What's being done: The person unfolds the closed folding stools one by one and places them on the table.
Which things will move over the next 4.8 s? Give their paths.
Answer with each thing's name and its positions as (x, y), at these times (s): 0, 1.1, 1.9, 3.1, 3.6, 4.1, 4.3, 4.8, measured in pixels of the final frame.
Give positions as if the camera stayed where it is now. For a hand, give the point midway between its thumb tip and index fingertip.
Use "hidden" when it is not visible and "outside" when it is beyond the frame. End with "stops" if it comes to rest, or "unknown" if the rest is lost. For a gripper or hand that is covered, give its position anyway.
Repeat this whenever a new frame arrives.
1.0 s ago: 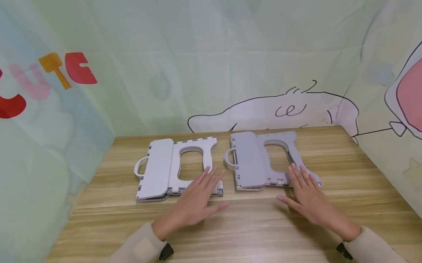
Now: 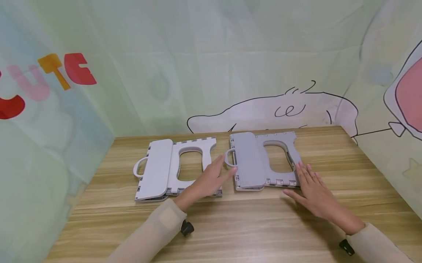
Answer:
gray folding stool: (267, 160) (267, 159) (268, 158) (275, 151) (282, 148) (287, 144) (290, 142) (297, 139)
left hand: (222, 159) (226, 157) (221, 150) (231, 132) (242, 122) (252, 114) (258, 110) (270, 104)
right hand: (282, 176) (282, 179) (283, 180) (291, 176) (296, 174) (299, 172) (301, 171) (304, 171)

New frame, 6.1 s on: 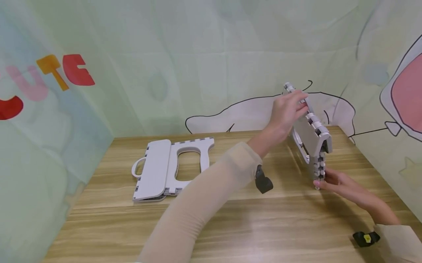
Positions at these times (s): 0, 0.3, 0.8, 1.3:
gray folding stool: (309, 136) (313, 135) (317, 135) (322, 135)
left hand: (296, 93) (302, 91) (314, 88) (322, 86)

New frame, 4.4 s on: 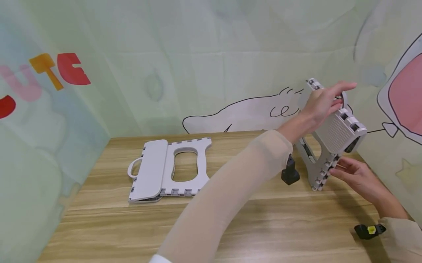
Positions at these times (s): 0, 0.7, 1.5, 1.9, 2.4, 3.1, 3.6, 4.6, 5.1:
left hand: (342, 87) (316, 90) (296, 126) (302, 143) (313, 162) (314, 165) (314, 164) (310, 165) (305, 165)

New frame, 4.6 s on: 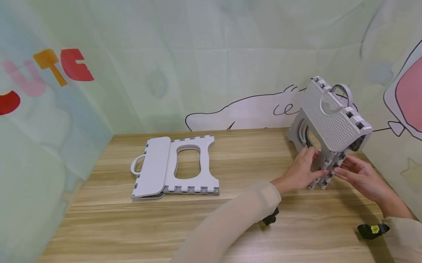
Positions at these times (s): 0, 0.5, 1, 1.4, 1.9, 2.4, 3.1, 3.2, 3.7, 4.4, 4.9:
gray folding stool: (328, 133) (325, 134) (324, 134) (321, 133) (318, 133) (315, 134) (313, 134) (314, 135) (311, 135) (308, 136) (306, 137)
left hand: (314, 164) (309, 164) (305, 164) (302, 164) (297, 165) (293, 165) (289, 165) (289, 165) (286, 166) (282, 166) (279, 167)

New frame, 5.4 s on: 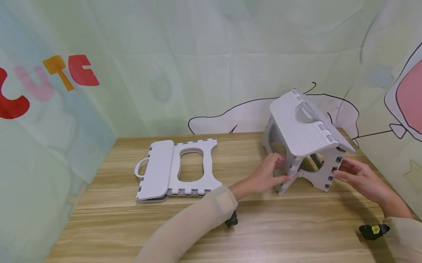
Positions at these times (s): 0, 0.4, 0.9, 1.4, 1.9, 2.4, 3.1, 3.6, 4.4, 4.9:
left hand: (279, 170) (277, 170) (276, 170) (276, 168) (265, 152) (263, 131) (284, 117) (290, 116) stops
right hand: (324, 165) (324, 165) (323, 165) (322, 166) (337, 154) (347, 132) (316, 113) (308, 113) stops

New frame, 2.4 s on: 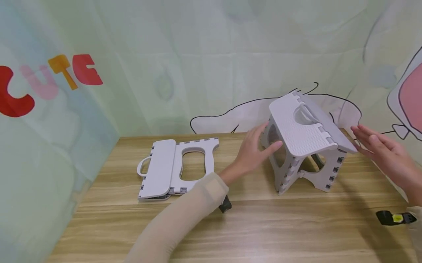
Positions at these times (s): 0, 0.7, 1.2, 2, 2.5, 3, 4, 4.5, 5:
left hand: (265, 131) (287, 117) (292, 116) stops
right hand: (349, 132) (318, 113) (310, 113) (309, 113) (308, 115) (308, 116) (305, 119) unknown

